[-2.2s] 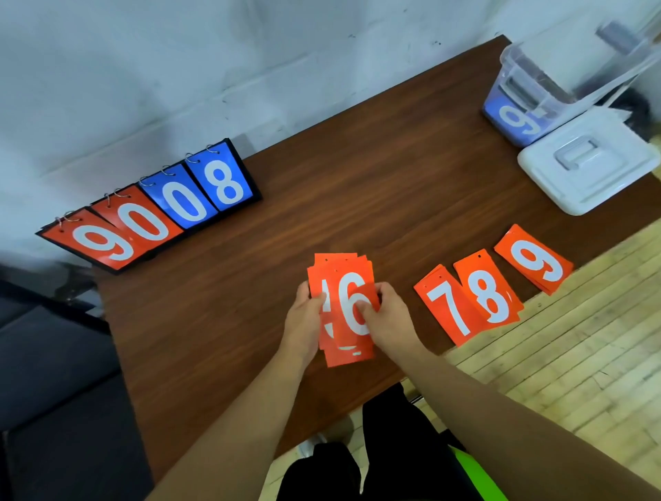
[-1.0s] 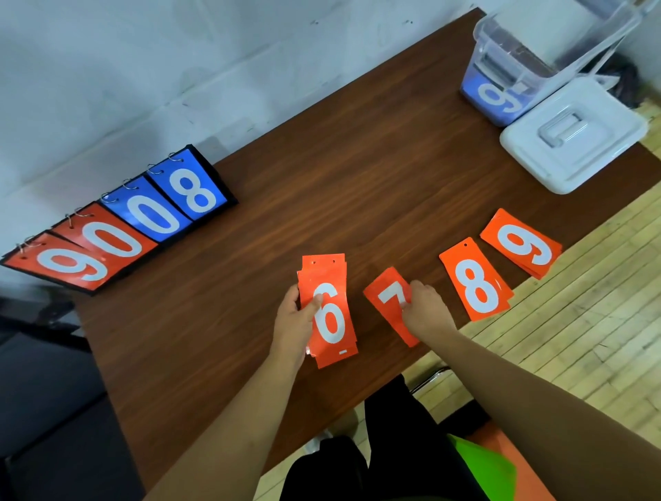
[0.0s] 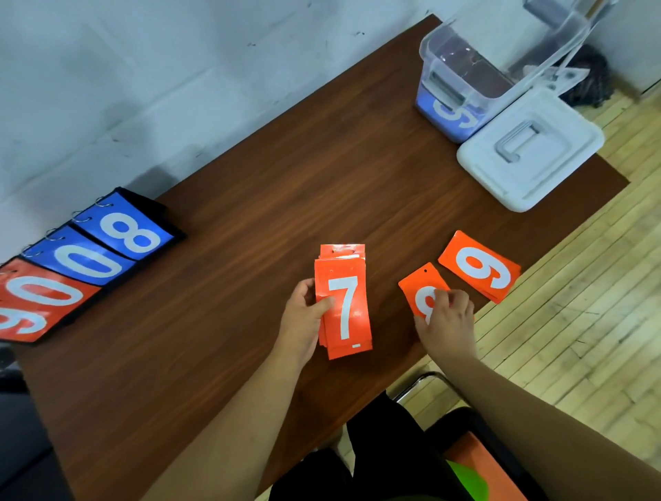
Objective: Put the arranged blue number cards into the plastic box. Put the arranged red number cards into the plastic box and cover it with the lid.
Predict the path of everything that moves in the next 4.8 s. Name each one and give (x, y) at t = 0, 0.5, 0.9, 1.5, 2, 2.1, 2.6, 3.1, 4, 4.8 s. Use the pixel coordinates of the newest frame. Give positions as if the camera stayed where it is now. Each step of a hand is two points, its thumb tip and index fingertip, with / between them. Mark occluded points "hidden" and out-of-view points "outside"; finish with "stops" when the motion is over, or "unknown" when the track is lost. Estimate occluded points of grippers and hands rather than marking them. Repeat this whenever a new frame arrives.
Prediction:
stack of red number cards: (344, 301) (338, 296) (335, 302) (315, 307) (330, 291) (346, 281) (394, 250) (370, 250) (360, 242) (366, 246)
red number 7 cards: (344, 307) (342, 297) (336, 306) (306, 317) hidden hidden hidden hidden hidden hidden
red number 8 cards: (431, 301) (431, 306) (409, 328) (340, 319) (334, 305) (350, 294) (401, 259) (379, 257) hidden hidden
red number 9 cards: (480, 267) (480, 267) (480, 267) (480, 267) (480, 267) (480, 267) (471, 266) (447, 229) (365, 244) (369, 248)
left hand: (334, 298)/(327, 284) (327, 290)/(314, 280) (321, 305)/(310, 290) (303, 315)/(298, 296) (315, 297)/(308, 282) (329, 287)/(324, 273) (381, 253)/(370, 242) (359, 254)/(349, 245) (351, 240)/(350, 229) (349, 253)/(347, 238)
right hand: (416, 315)/(438, 297) (411, 309)/(447, 279) (396, 322)/(421, 302) (341, 296)/(353, 289) (365, 284)/(371, 275) (404, 281)/(412, 269) (462, 273)/(482, 236) (454, 221)/(454, 212) (374, 240)/(370, 222) (391, 243)/(386, 218)

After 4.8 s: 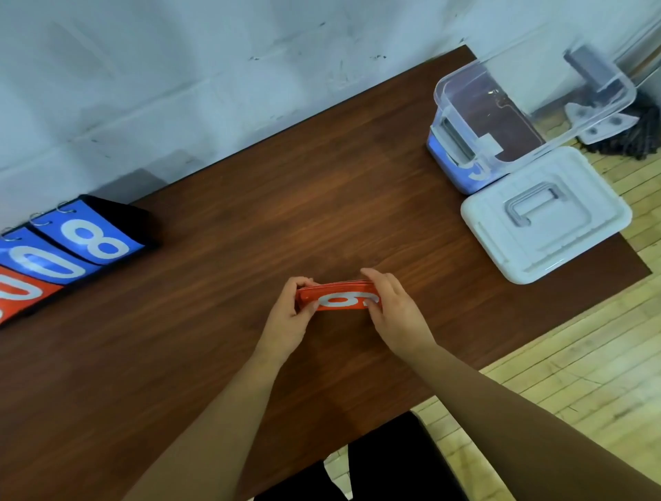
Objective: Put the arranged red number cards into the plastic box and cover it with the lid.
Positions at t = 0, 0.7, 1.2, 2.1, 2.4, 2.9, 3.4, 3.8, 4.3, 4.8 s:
stack of red number cards: (339, 295) (352, 223) (405, 174) (517, 118) (508, 130) (525, 121) (525, 121) (525, 121) (525, 121) hidden
red number 9 cards: (341, 299) (353, 223) (405, 173) (518, 117) (508, 130) (525, 121) (525, 121) (525, 121) (525, 121) hidden
white plastic lid with gray handle: (544, 213) (544, 213) (544, 213) (544, 213) (544, 213) (544, 213) (539, 216) (543, 224) (621, 192) (553, 95)
left hand: (319, 300)/(318, 285) (323, 235)/(324, 223) (376, 166)/(370, 153) (464, 111)/(443, 109) (462, 111)/(441, 107) (463, 135)/(430, 132) (506, 213)/(476, 225) (516, 229)/(470, 226) (588, 194)/(537, 181) (516, 113)/(475, 89)
right hand: (365, 298)/(365, 269) (369, 243)/(375, 227) (429, 160)/(434, 158) (531, 99)/(529, 101) (523, 111)/(524, 110) (585, 81)/(586, 92) (591, 186)/(608, 165) (590, 196)/(621, 171) outside (634, 69)/outside

